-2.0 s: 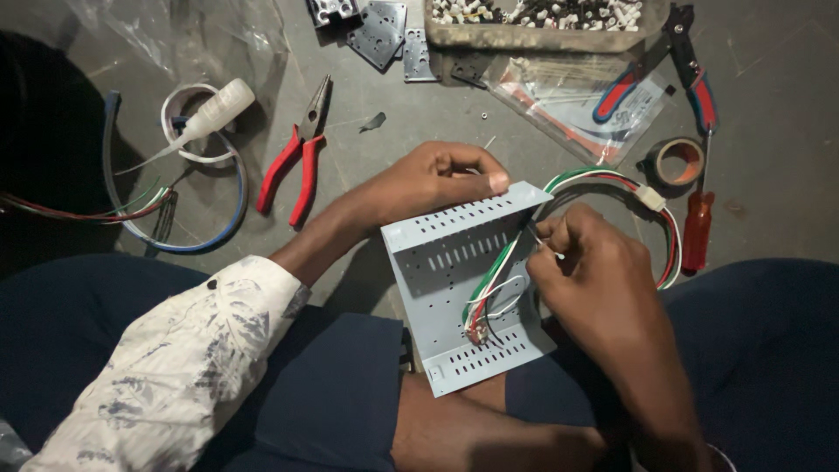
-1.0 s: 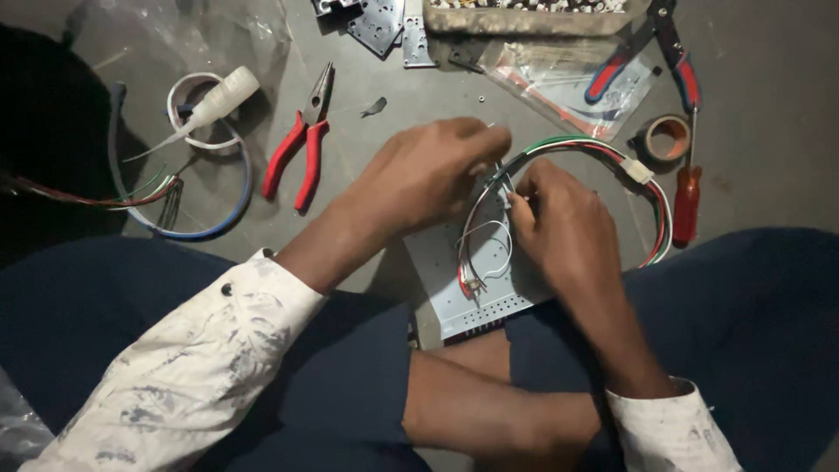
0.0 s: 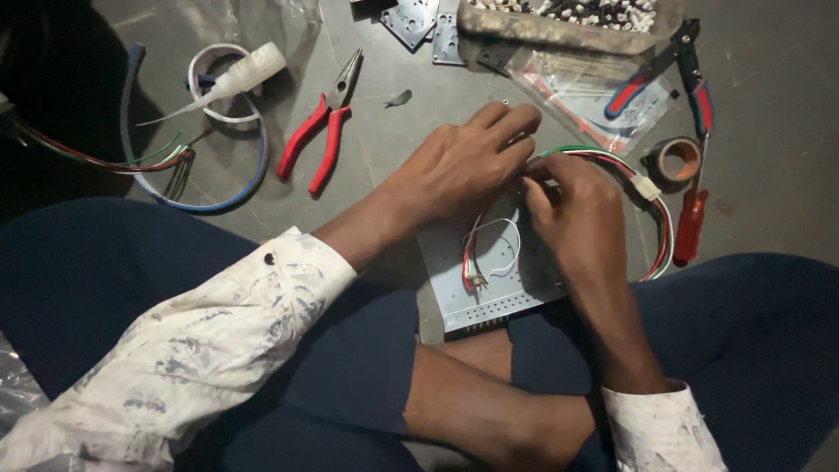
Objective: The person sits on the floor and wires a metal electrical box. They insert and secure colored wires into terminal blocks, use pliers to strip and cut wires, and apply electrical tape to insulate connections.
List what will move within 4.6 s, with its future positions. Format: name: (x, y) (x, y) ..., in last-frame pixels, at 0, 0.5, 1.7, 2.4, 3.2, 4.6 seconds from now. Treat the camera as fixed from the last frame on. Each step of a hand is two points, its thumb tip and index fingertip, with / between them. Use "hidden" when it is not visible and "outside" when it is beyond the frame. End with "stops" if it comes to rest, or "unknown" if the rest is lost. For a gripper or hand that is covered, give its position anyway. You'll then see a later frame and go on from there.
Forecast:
left hand: (511, 171)/(521, 150) (514, 165)/(530, 149) (524, 179)/(524, 161) (508, 181)/(514, 170) (509, 190)/(525, 170) (497, 192)/(505, 175)
right hand: (530, 187)/(539, 171) (538, 180)/(545, 169) (540, 182)/(550, 166) (536, 185)/(540, 173) (534, 183)/(540, 172) (547, 168)/(548, 145)

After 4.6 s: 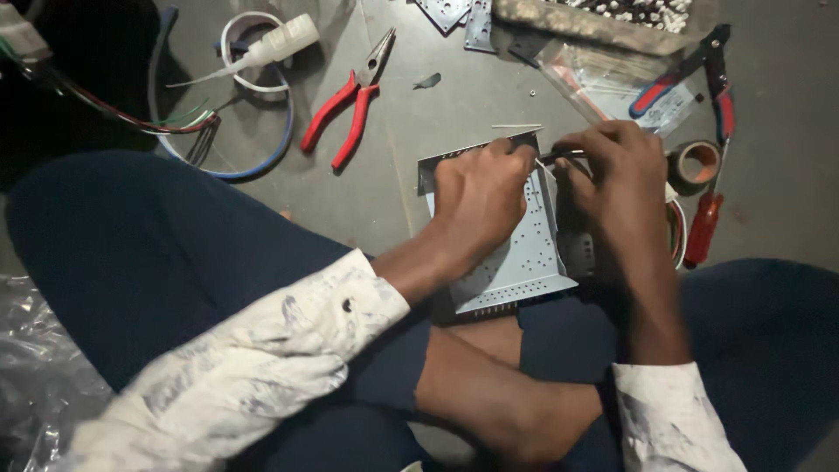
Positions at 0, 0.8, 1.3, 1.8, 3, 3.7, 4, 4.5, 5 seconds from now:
grey perforated metal box: (498, 226) (466, 172) (477, 175) (481, 176) (486, 179) (485, 175) (486, 175) (486, 171) (485, 179)
multicolored wire harness with white connector: (577, 153) (561, 150) (560, 152) (561, 155) (567, 159) (560, 158) (564, 157) (569, 152) (581, 158)
white zip tie: (561, 155) (530, 144) (537, 146) (539, 150) hidden hidden hidden (550, 139) (547, 151)
left hand: (512, 185)/(521, 168) (509, 147)/(508, 128) (520, 143)/(522, 127) (525, 148)/(522, 142) (533, 146)/(534, 131) (535, 148)/(532, 123) (535, 145)/(536, 118) (536, 143)/(536, 113) (499, 164)/(491, 138)
right hand: (563, 164)/(566, 141) (543, 163)/(558, 129) (549, 165)/(552, 138) (545, 162)/(553, 150) (553, 153)/(562, 145) (566, 166)/(557, 150) (563, 154)/(566, 141) (593, 130)/(590, 118) (729, 99)/(750, 79)

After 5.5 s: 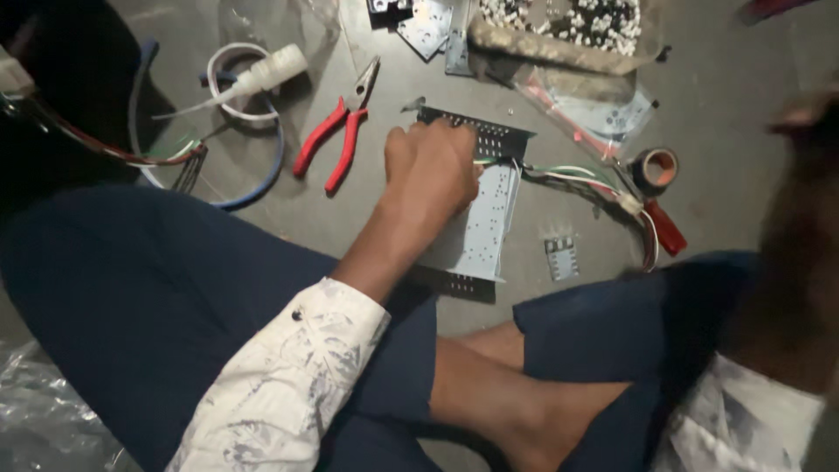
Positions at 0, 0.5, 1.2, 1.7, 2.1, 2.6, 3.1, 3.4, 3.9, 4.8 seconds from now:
multicolored wire harness with white connector: (557, 173) (554, 178) (554, 181) (554, 180) (553, 180) (552, 178) (540, 175) stops
red and blue handled wire cutter: (806, 20) (785, 74) (506, 216) (510, 213) (508, 212) (508, 211) (586, 165) (654, 123) (602, 129) (605, 129)
left hand: (473, 170)/(459, 155) (499, 172)/(508, 158) (487, 164)/(489, 157) (494, 163)/(492, 160) (492, 163)/(492, 158) (503, 174)/(503, 159) (444, 84)/(417, 122) (448, 132)/(414, 145) (417, 166)/(413, 171) (425, 183)/(423, 159)
right hand: (784, 111)/(775, 108) (761, 97)/(762, 53) (516, 200)/(495, 227) (514, 198)/(495, 223) (513, 197)/(495, 222) (516, 197)/(501, 214) (595, 151)/(566, 171) (642, 121)/(645, 111) (586, 142)/(627, 104) (453, 186)/(456, 148)

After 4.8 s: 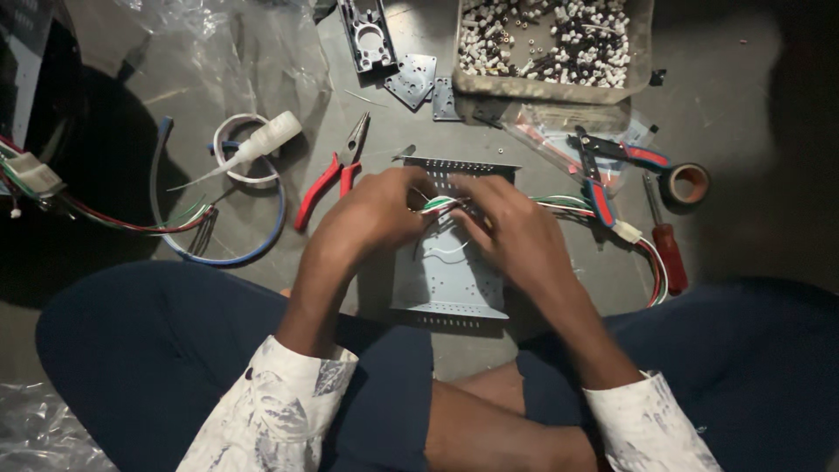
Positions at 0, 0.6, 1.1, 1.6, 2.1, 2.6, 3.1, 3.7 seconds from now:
red and blue handled wire cutter: (606, 160) (606, 160) (606, 160) (606, 160) (606, 160) (606, 160) (603, 157) (681, 122)
left hand: (431, 218)/(429, 194) (403, 199)/(405, 176) (417, 177)/(413, 175) (407, 184)/(411, 167) (388, 202)/(387, 184) (402, 177)/(387, 167) (431, 196)/(433, 175) (424, 189)/(401, 161)
right hand: (459, 220)/(459, 183) (525, 193)/(530, 162) (471, 223)/(460, 195) (477, 243)/(452, 217) (469, 212)/(463, 180) (529, 192)/(509, 161) (601, 178)/(622, 165) (668, 163)/(688, 153)

